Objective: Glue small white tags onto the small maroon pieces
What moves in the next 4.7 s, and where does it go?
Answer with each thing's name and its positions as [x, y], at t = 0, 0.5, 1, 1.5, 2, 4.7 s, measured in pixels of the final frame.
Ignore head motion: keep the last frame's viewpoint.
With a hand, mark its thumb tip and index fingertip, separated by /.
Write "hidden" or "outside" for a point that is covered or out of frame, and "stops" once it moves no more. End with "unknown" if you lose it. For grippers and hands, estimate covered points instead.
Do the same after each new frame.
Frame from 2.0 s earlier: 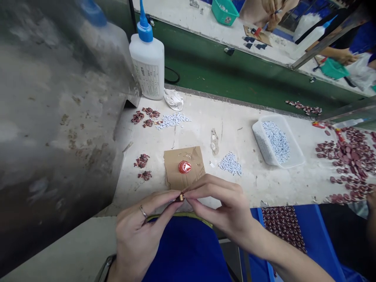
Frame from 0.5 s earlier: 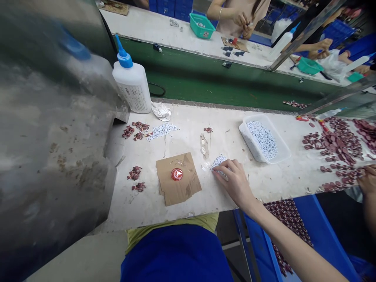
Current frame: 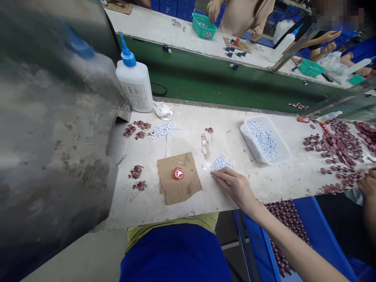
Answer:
small maroon piece: hidden [134, 221] [150, 201] [155, 198] [170, 201] [210, 137]
small white tag: [211, 173] [197, 173] [182, 173] [183, 176] [174, 199] hidden
right hand: [217, 177]/[211, 176] [202, 174]/[199, 175] [187, 174]/[182, 175] [188, 177]/[184, 178] [180, 204]/[177, 203] [209, 175]/[207, 177]

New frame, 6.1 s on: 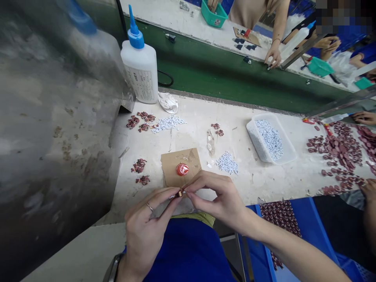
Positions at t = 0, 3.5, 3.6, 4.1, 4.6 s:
small maroon piece: [178, 194] [222, 136] stops
small maroon piece: hidden [159, 215] [168, 202] [162, 199] [162, 198]
small white tag: hidden [201, 164] [196, 168] [188, 168] [188, 168]
left hand: [177, 198]/[180, 191] [151, 223]/[148, 216] [161, 206]/[163, 203] [162, 198]/[164, 193] [165, 200]/[166, 191]
right hand: [188, 197]/[185, 196] [204, 166]/[203, 167] [201, 168]/[198, 168] [194, 170]/[190, 171] [194, 170]/[189, 171]

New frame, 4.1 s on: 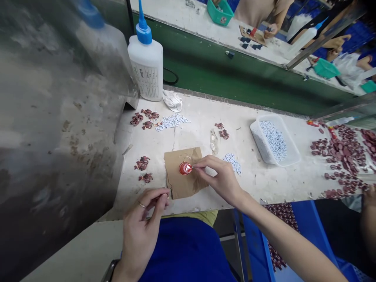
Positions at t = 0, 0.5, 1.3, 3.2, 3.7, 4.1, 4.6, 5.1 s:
small maroon piece: [165, 197] [165, 196] [179, 198] [227, 126] stops
small white tag: [192, 167] [192, 167] [183, 195] hidden hidden hidden hidden hidden
small white tag: hidden hidden hidden hidden hidden [214, 167] [196, 169] [191, 167]
left hand: [166, 196]/[167, 191] [168, 198]/[169, 189] [178, 201]/[181, 196] unknown
right hand: [197, 169]/[194, 170] [198, 169]/[192, 170] [192, 203]/[184, 202] [225, 164]/[223, 164] [225, 169]/[218, 169] [218, 166]/[216, 168] [199, 170]/[196, 169] [196, 168]/[190, 168]

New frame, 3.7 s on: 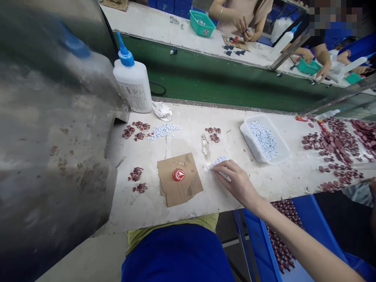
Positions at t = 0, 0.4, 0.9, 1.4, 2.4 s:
small maroon piece: hidden hidden [157, 199] [155, 203] [167, 203]
small white tag: hidden [207, 171] [187, 175] [183, 174] [175, 200]
right hand: [217, 173]/[210, 172] [210, 170]/[209, 172] [191, 176]/[188, 176] [187, 174]/[181, 175] [182, 206]/[175, 205]

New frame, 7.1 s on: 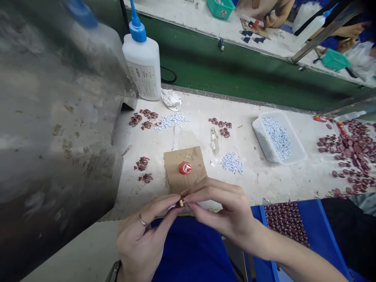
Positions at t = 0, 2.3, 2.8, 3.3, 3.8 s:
small maroon piece: [179, 204] [220, 112] stops
small maroon piece: hidden hidden [168, 203] [166, 195] [173, 192]
small white tag: hidden [219, 167] [214, 169] [191, 167] [192, 168]
right hand: [191, 207]/[184, 207] [226, 170]/[219, 168] [217, 170]/[215, 171] [196, 168]/[190, 169] [199, 171]/[192, 170]

